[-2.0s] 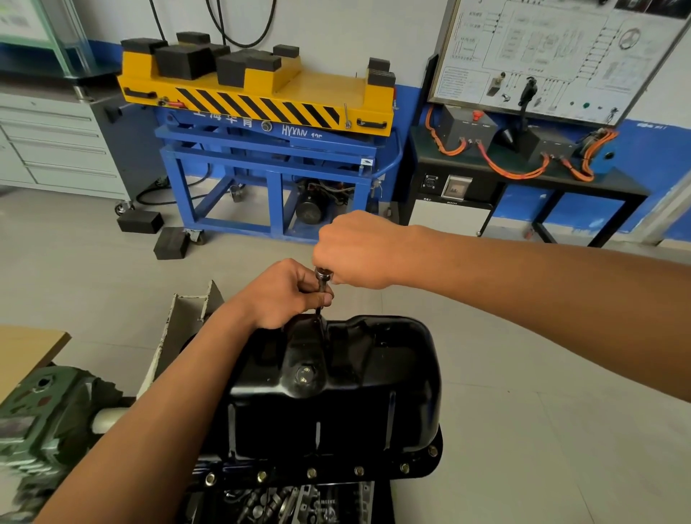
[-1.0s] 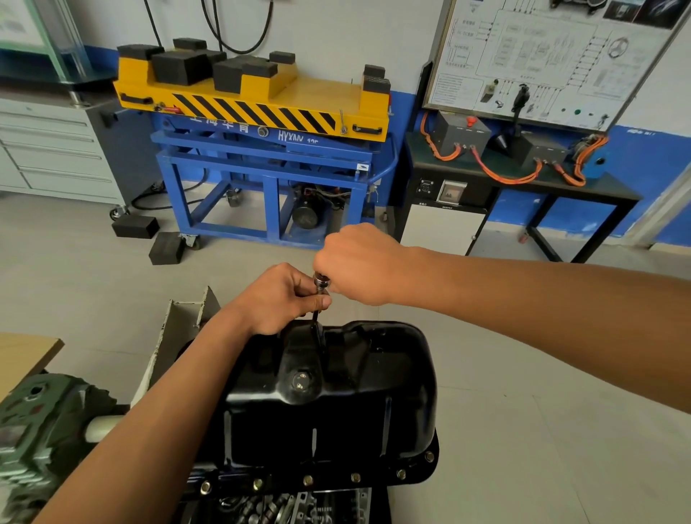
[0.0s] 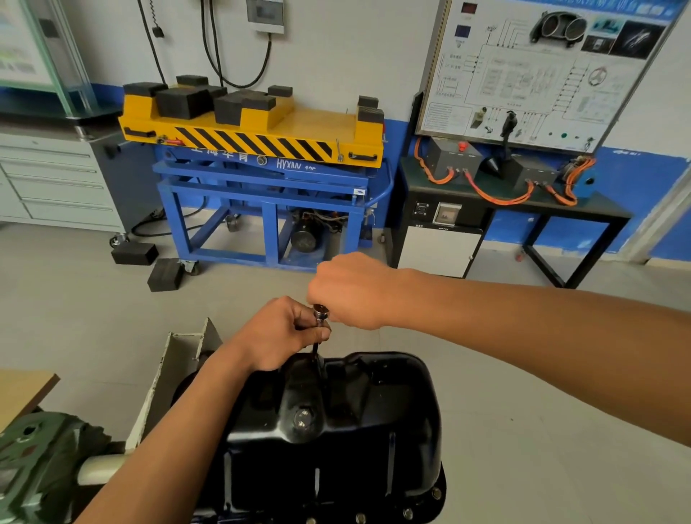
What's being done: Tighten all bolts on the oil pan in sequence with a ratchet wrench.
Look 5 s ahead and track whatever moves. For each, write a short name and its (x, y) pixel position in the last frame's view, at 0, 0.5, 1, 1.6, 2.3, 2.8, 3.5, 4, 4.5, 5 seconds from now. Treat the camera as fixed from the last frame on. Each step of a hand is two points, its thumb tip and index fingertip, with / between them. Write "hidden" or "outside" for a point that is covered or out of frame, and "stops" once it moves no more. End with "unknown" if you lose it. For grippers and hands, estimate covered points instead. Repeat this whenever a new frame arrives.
red-handled ratchet wrench with socket extension: (321, 313) (352, 347) (318, 317) (312, 320) (370, 351) (349, 305) (345, 313) (343, 318) (331, 294) (338, 328)
left hand: (330, 334)/(319, 347) (325, 337)/(305, 347) (329, 335)/(304, 346) (326, 338)/(307, 347) (315, 336)/(315, 340) (327, 330)/(337, 296) (317, 321)/(334, 286) (319, 325)/(335, 295) (316, 322)/(323, 275) (320, 323)/(322, 293)
right hand: (335, 296)/(341, 300) (311, 318)/(332, 318) (329, 303)/(335, 306) (326, 315)/(329, 320) (307, 323)/(331, 317) (368, 311)/(369, 294) (382, 321)/(384, 317) (379, 334)/(381, 317) (366, 278)/(360, 269) (363, 363)/(381, 361)

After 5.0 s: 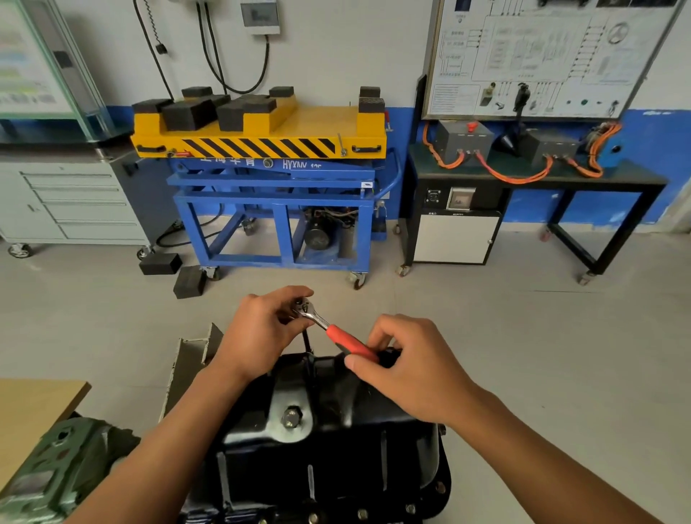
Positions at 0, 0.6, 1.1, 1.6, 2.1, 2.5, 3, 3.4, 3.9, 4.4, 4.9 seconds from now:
red-handled ratchet wrench with socket extension: (326, 327) (321, 289) (329, 323) (339, 331) (331, 298) (325, 372) (346, 330) (314, 306) (345, 336) (304, 315) (340, 337)
left hand: (312, 323)/(312, 293) (317, 323)/(322, 283) (311, 319)/(315, 309) (317, 327)/(312, 329) (317, 324)/(312, 328) (310, 332)/(313, 336) (318, 328)/(315, 334) (319, 327)/(313, 336) (318, 331)/(308, 343) (314, 328)/(301, 340) (315, 334)/(301, 343)
right hand: (347, 361)/(367, 358) (351, 272)/(339, 270) (327, 336)/(372, 361) (352, 361)/(383, 358) (357, 287)/(370, 285) (298, 361)/(345, 362) (325, 303)/(324, 296) (321, 299)/(326, 295) (311, 315)/(330, 327) (319, 290)/(318, 296) (303, 317)/(322, 321)

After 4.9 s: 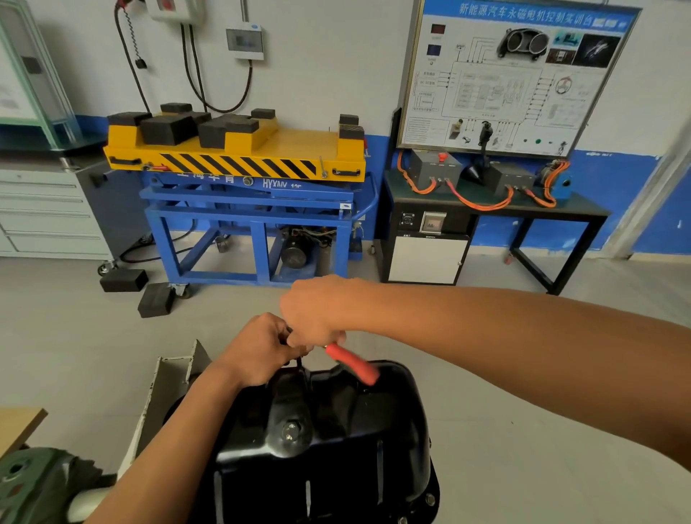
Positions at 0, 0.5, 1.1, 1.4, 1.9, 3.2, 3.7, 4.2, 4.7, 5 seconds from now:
red-handled ratchet wrench with socket extension: (334, 351) (298, 334) (344, 347) (348, 348) (303, 329) (356, 341) (303, 328) (300, 328) (305, 332) (305, 333)
left hand: (308, 349)/(294, 358) (308, 348)/(297, 360) (313, 348)/(299, 362) (310, 347)/(294, 362) (312, 350)/(302, 365) (314, 349)/(301, 361) (310, 348)/(301, 361) (309, 344)/(301, 358) (314, 351)/(308, 361) (314, 352)/(312, 359)
right hand: (299, 332)/(318, 335) (309, 307)/(312, 314) (303, 336)/(330, 335) (301, 335)/(320, 338) (322, 300)/(322, 313) (325, 324)/(325, 325) (320, 306)/(317, 316) (302, 332)/(308, 314) (298, 338)/(310, 315) (298, 341)/(309, 317)

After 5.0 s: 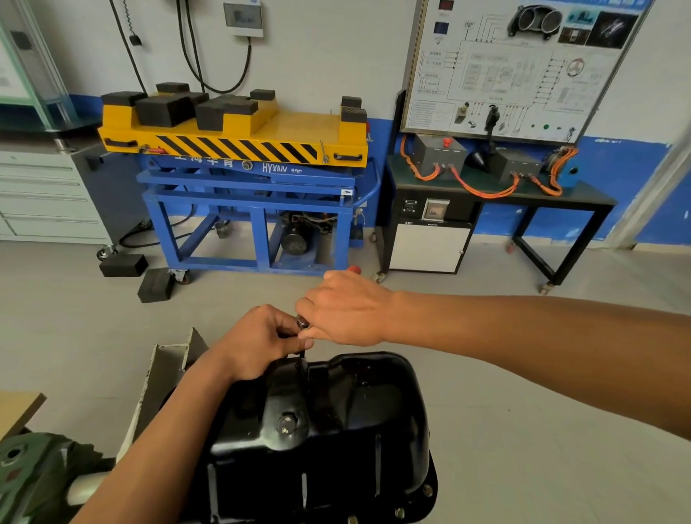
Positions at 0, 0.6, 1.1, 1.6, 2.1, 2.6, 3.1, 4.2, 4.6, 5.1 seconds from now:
red-handled ratchet wrench with socket extension: (302, 323) (330, 302) (332, 312) (338, 309) (339, 313) (384, 352) (349, 314) (383, 338) (368, 344) (337, 316)
left hand: (312, 342)/(310, 349) (334, 326)/(329, 334) (337, 329)/(334, 337) (343, 329)/(342, 336) (343, 339)/(331, 350) (348, 338)/(339, 344) (349, 338)/(343, 343) stops
right hand: (295, 331)/(307, 306) (317, 306)/(330, 293) (321, 314)/(328, 309) (329, 311)/(343, 310) (325, 315)/(360, 308) (340, 323)/(361, 326) (352, 320)/(363, 308) (333, 328)/(366, 316) (347, 334)/(366, 329) (355, 290)/(353, 301)

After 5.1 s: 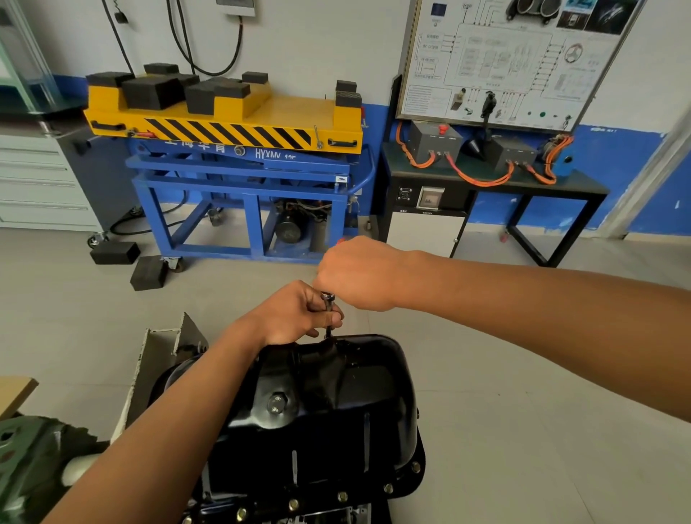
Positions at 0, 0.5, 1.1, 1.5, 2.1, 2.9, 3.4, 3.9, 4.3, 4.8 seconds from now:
red-handled ratchet wrench with socket extension: (328, 299) (347, 330) (346, 283) (334, 278) (348, 311) (335, 276) (347, 317) (352, 282) (334, 275) (348, 323)
right hand: (345, 273)/(344, 285) (303, 302)/(345, 311) (366, 281)/(371, 278) (358, 269)/(355, 272) (362, 345)/(361, 330) (350, 250)/(350, 246) (374, 365)/(385, 352) (402, 277)/(392, 261) (360, 263)/(350, 246) (345, 363)/(390, 365)

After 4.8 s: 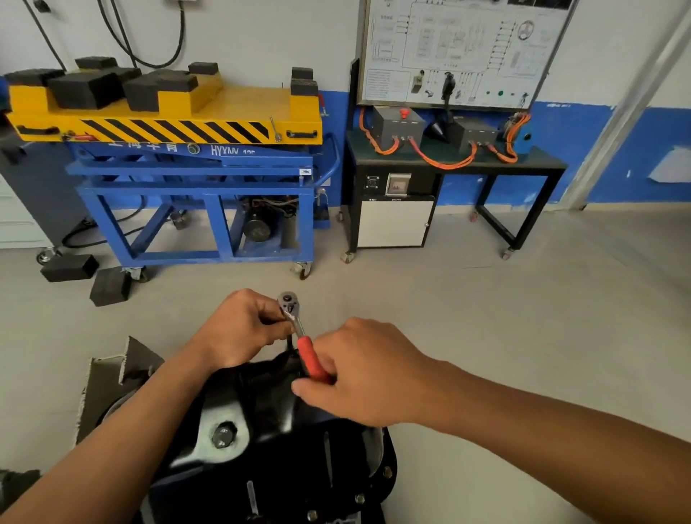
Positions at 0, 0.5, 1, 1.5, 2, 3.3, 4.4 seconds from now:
red-handled ratchet wrench with socket extension: (301, 335) (319, 302) (292, 285) (276, 356) (311, 298) (297, 337) (302, 362)
left hand: (291, 330)/(293, 335) (293, 330)/(290, 332) (293, 330)/(292, 333) (264, 338)/(272, 349) (296, 330)/(295, 331) (286, 330)/(294, 340) (284, 331)/(292, 342)
right hand: (296, 383)/(344, 380) (358, 304)/(367, 286) (311, 274)/(306, 266) (245, 379)/(301, 374) (339, 291)/(350, 275) (281, 356)/(324, 334) (269, 346)/(314, 335)

